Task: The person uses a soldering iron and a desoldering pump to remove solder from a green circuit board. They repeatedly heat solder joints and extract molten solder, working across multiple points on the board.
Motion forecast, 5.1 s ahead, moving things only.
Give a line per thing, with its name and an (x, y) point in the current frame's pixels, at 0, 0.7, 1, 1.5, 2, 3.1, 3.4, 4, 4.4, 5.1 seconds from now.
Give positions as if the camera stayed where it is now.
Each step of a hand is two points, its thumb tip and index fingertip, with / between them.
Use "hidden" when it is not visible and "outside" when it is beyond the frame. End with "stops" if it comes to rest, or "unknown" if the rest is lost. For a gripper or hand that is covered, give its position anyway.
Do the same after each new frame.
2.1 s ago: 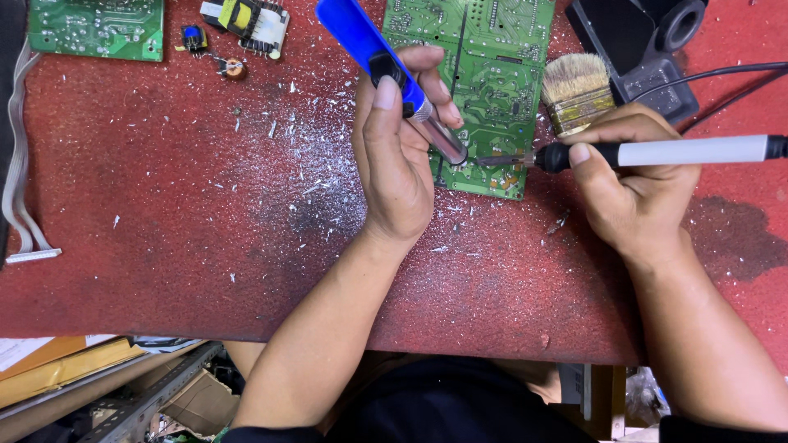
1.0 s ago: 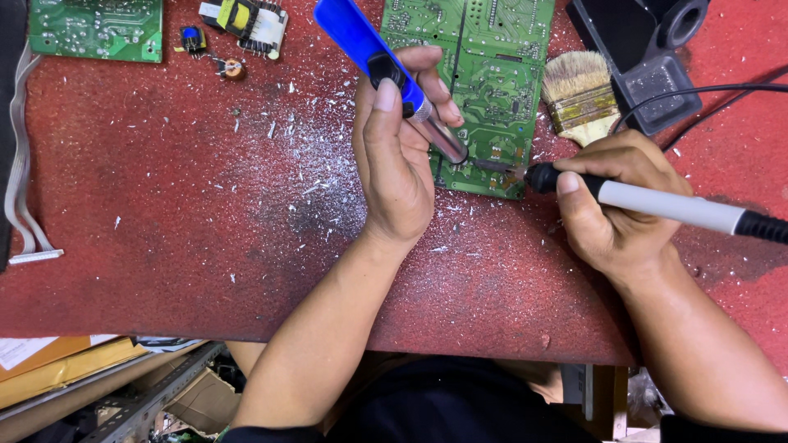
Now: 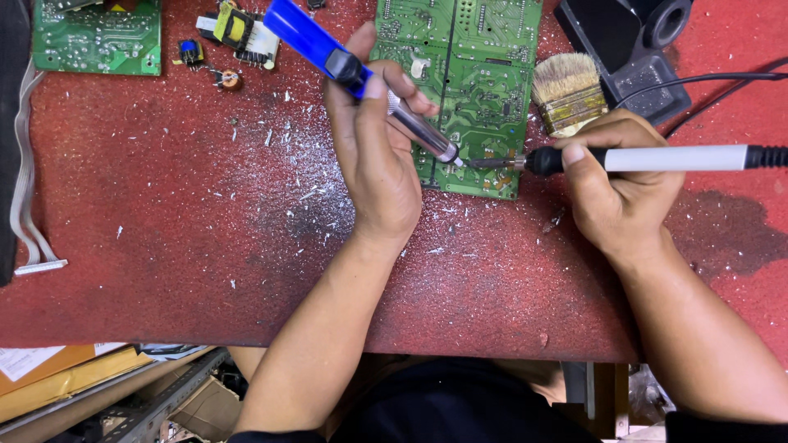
blue and silver desoldering pump: (364, 84) (376, 84) (376, 87) (406, 100) (296, 111) (294, 67) (306, 61) (263, 99) (268, 96) (378, 71)
soldering iron with white and black handle: (633, 160) (605, 223) (608, 210) (664, 149) (646, 135) (666, 111) (674, 107) (666, 108) (667, 104) (643, 113)
left hand: (375, 86)/(368, 37) (393, 85)/(380, 40) (395, 89)/(382, 46) (436, 108)/(435, 75) (194, 131)/(337, 131) (302, 57)/(272, 9) (337, 84)/(317, 13) (228, 81)/outside (217, 83)/(301, 112) (348, 53)/(397, 28)
right hand: (573, 142)/(569, 146) (543, 192)/(544, 182) (549, 182)/(548, 175) (606, 125)/(608, 132) (590, 119)/(581, 134) (617, 95)/(605, 112) (629, 93)/(620, 108) (615, 93)/(603, 109) (617, 87)/(606, 103) (590, 99)/(579, 112)

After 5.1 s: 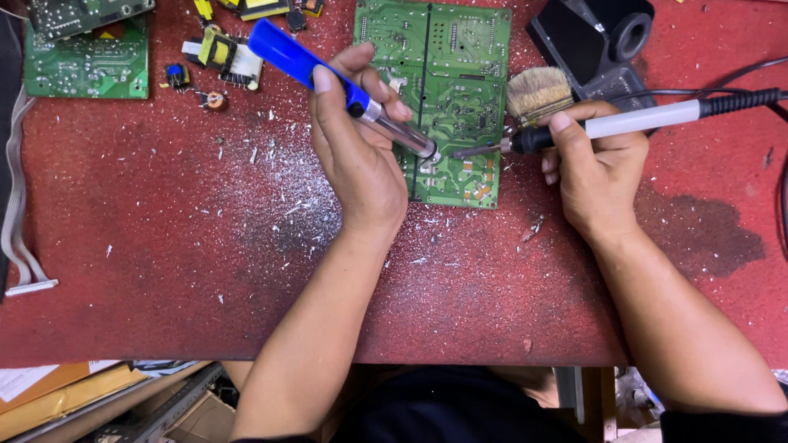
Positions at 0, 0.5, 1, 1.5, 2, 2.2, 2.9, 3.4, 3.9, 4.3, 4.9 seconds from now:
soldering iron with white and black handle: (609, 126) (608, 128) (601, 154) (598, 154) (596, 157) (596, 157) (599, 154) (601, 148) (601, 149) (604, 145) (605, 142)
left hand: (320, 81)/(366, 55) (328, 90)/(374, 66) (336, 92)/(379, 65) (338, 94)/(381, 67) (341, 96)/(384, 68) (341, 96)/(384, 68) (354, 93)/(355, 51) (364, 94)/(351, 50) stops
right hand: (559, 113)/(550, 126) (548, 120)/(552, 126) (527, 148)/(540, 138) (524, 151)/(535, 139) (522, 155)/(535, 139) (520, 155)/(533, 139) (526, 147)/(532, 139) (528, 142)/(534, 135) (528, 144)/(532, 139) (529, 140)/(532, 130) (531, 138)/(533, 125)

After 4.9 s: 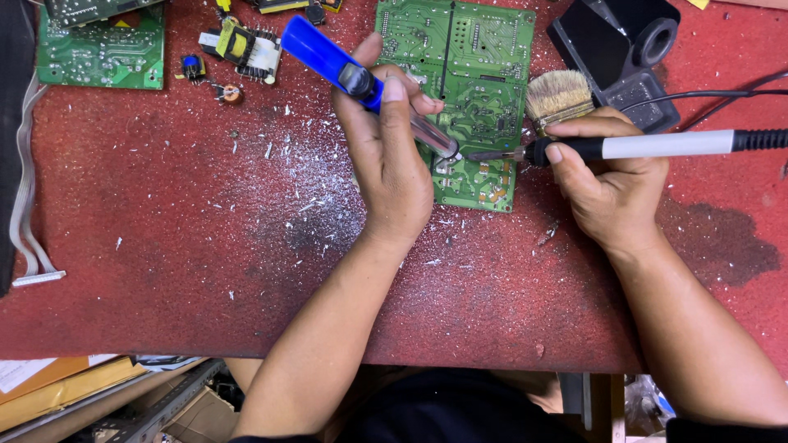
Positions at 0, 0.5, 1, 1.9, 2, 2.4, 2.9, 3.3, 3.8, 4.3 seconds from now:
blue and silver desoldering pump: (373, 92) (369, 94) (370, 94) (338, 96) (333, 95) (341, 94) (344, 88) (343, 88) (354, 90) (362, 87)
soldering iron with white and black handle: (629, 146) (632, 140) (632, 139) (645, 118) (640, 121) (632, 124) (633, 125) (633, 127) (631, 127) (627, 146)
left hand: (387, 89)/(372, 47) (381, 89)/(370, 52) (384, 91)/(372, 51) (303, 58)/(330, 17) (298, 61)/(295, 15) (295, 72)/(332, 28) (314, 76)/(349, 38) (311, 74)/(342, 37) (328, 75)/(350, 39) (367, 76)/(361, 37)
right hand: (552, 140)/(555, 128) (557, 135)/(558, 124) (555, 134)/(559, 125) (586, 111)/(579, 118) (578, 114)/(573, 121) (571, 117)/(567, 121) (573, 117)/(566, 122) (573, 120)/(565, 122) (560, 124)/(557, 126) (552, 139)/(558, 135)

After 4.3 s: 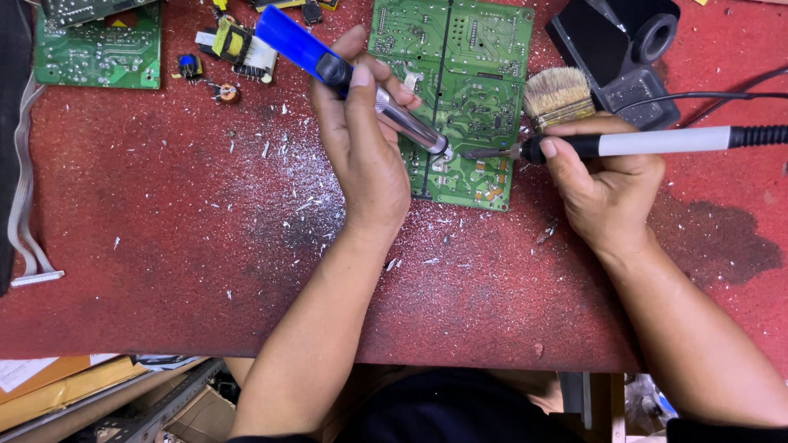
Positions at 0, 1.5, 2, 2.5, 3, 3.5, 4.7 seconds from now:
blue and silver desoldering pump: (357, 86) (309, 93) (299, 91) (345, 79) (364, 83) (366, 84) (280, 96)
soldering iron with white and black handle: (625, 144) (627, 144) (629, 144) (630, 139) (630, 135) (630, 136) (633, 121)
left hand: (361, 74)/(355, 36) (197, 103)/(342, 119) (256, 61)/(288, 24) (330, 73)/(341, 30) (364, 84)/(358, 41) (369, 84)/(361, 42) (193, 54)/(306, 51)
right hand: (549, 137)/(556, 133) (550, 137)/(555, 131) (550, 139)/(557, 130) (550, 134)/(555, 126) (552, 131)/(552, 126) (551, 131)/(555, 127) (570, 113)/(566, 118)

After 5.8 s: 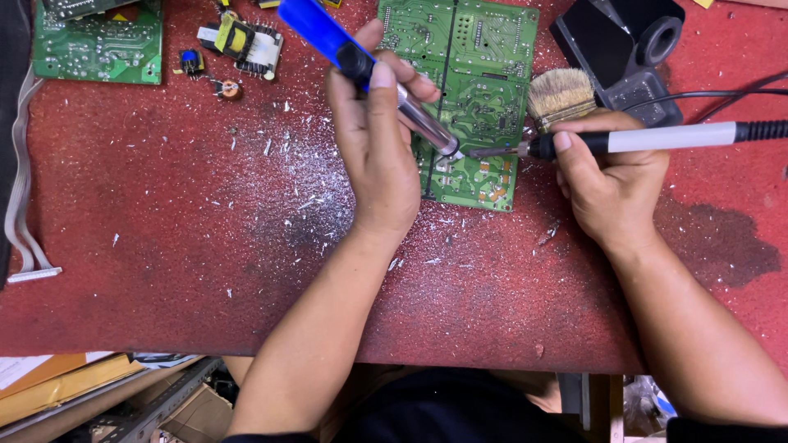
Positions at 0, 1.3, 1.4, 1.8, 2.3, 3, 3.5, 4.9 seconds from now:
blue and silver desoldering pump: (373, 78) (376, 81) (375, 80) (374, 85) (381, 85) (307, 105) (336, 96) (390, 94)
soldering iron with white and black handle: (634, 140) (628, 154) (628, 154) (630, 151) (636, 123) (653, 110) (689, 103) (674, 136)
left hand: (379, 74)/(372, 32) (388, 78)/(378, 40) (386, 78)/(377, 38) (386, 82)/(364, 36) (390, 86)/(373, 41) (207, 60)/(335, 127) (300, 56)/(291, 7) (293, 89)/(442, 132)
right hand: (559, 131)/(559, 131) (554, 144)/(552, 136) (553, 145)/(552, 135) (556, 144)/(554, 134) (568, 117)/(561, 120) (600, 99)/(590, 107) (620, 104)/(643, 90) (628, 128)/(627, 123)

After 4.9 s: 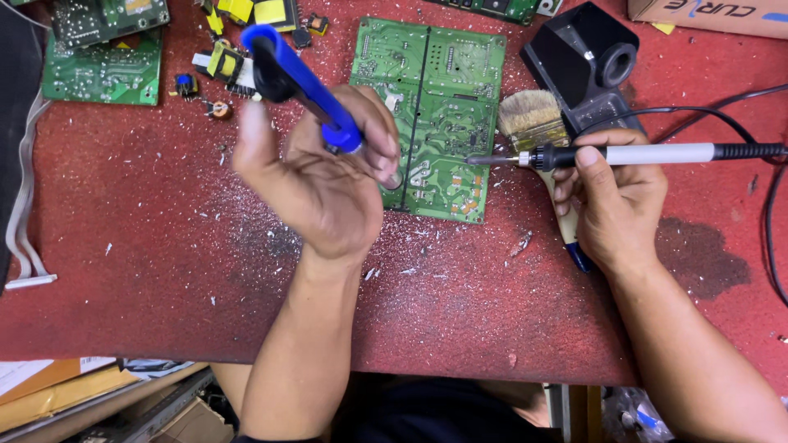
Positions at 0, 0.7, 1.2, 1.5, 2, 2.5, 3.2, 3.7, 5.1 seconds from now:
blue and silver desoldering pump: (332, 121) (326, 119) (355, 104) (372, 83) (454, 184) (470, 200) (473, 173) (356, 97) (365, 102)
soldering iron with white and black handle: (628, 155) (621, 157) (610, 157) (629, 157) (634, 185) (606, 207) (638, 186) (629, 167) (601, 195)
left hand: (245, 117)/(383, 153) (288, 85)/(322, 30) (324, 93)/(387, 82) (396, 91)/(379, 33) (472, 192)/(451, 188) (488, 182)/(478, 205) (536, 214)/(481, 176) (328, 83)/(396, 96) (342, 89)/(409, 93)
right hand: (585, 148)/(586, 143) (576, 152)/(579, 146) (566, 153)/(569, 147) (588, 151)/(590, 138) (565, 202)/(600, 152) (532, 225)/(556, 186) (584, 193)/(609, 156) (589, 152)/(571, 152) (546, 184)/(549, 167)

